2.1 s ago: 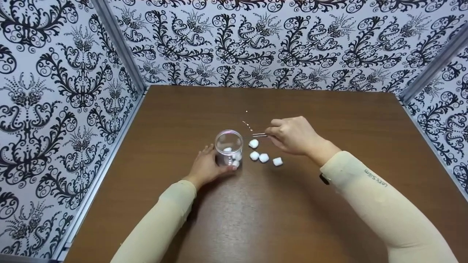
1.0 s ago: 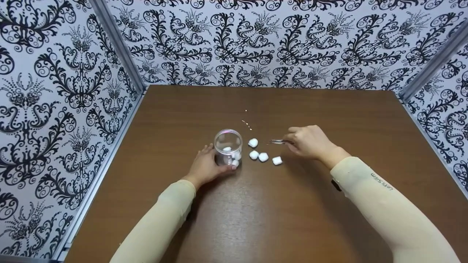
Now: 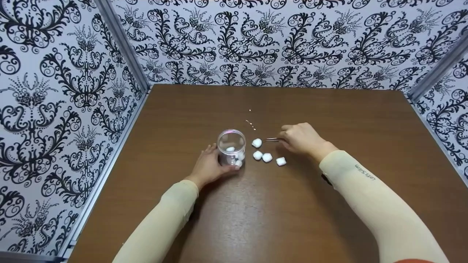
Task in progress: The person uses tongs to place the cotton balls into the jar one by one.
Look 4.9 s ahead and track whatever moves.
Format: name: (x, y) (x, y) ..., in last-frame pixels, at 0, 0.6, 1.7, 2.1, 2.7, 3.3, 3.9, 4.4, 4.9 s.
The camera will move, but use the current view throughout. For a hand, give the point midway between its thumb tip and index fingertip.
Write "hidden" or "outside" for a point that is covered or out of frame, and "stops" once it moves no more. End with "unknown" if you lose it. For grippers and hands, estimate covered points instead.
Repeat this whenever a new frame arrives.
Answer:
white cotton ball: (257, 143) (257, 143) (258, 143) (264, 145) (264, 146) (263, 145) (270, 143) (270, 140) (268, 139)
right hand: (283, 143) (279, 145) (281, 144) (286, 143) (285, 146) (284, 147) (292, 143) (293, 142) (290, 139)

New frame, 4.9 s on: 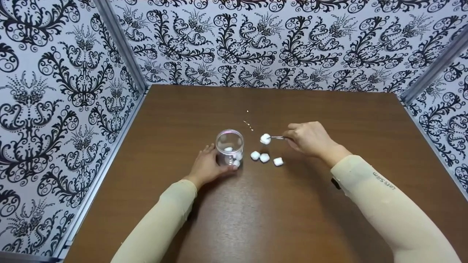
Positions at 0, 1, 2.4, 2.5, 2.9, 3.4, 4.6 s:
metal tongs: (276, 137) (249, 134) (279, 141) (284, 147) (293, 156) (290, 158) (288, 158)
white cotton ball: (265, 139) (237, 137) hidden hidden hidden hidden hidden
right hand: (287, 140) (260, 136) (287, 145) (292, 149) (303, 160) (303, 162) (300, 162)

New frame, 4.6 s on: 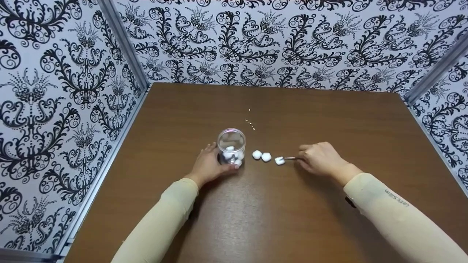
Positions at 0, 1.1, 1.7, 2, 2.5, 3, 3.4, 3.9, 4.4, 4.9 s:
metal tongs: (290, 158) (291, 153) (284, 141) (272, 130) (249, 132) (246, 137) (247, 138) (265, 134) (282, 150) (277, 153)
white cotton ball: (280, 161) (281, 156) (272, 144) (260, 133) (238, 136) (235, 141) hidden hidden hidden hidden
right hand: (302, 162) (303, 157) (294, 143) (283, 133) (261, 133) (258, 139) (260, 139) (274, 137) (292, 152) (289, 158)

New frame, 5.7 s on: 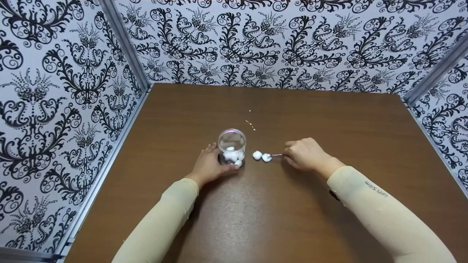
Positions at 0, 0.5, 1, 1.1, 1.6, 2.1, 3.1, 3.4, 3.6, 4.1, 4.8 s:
metal tongs: (277, 155) (278, 152) (282, 151) (282, 150) (282, 144) (270, 130) (248, 138) (251, 136) (258, 134) (280, 141) (278, 148)
white cotton ball: (267, 158) (268, 155) (271, 153) (271, 152) (269, 146) (258, 132) (237, 147) stops
right hand: (290, 159) (290, 156) (294, 154) (294, 154) (293, 147) (281, 132) (260, 140) (261, 138) (267, 136) (288, 143) (290, 151)

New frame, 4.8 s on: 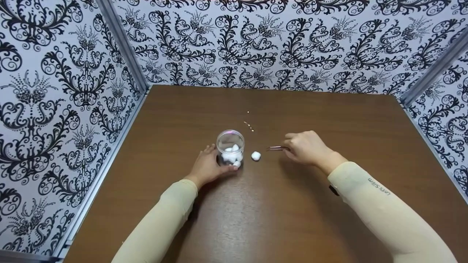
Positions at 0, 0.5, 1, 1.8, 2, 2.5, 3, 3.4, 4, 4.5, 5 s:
metal tongs: (276, 148) (266, 152) (266, 154) (273, 150) (276, 149) (276, 145) (264, 129) (249, 135) (248, 139) (271, 136) (282, 153)
white cotton ball: (256, 156) (256, 156) (256, 156) (263, 153) (265, 151) (266, 148) (253, 131) (238, 138) hidden hidden hidden
right hand: (288, 152) (278, 156) (277, 158) (285, 154) (288, 152) (288, 148) (275, 132) (259, 138) (259, 142) (281, 140) (295, 158)

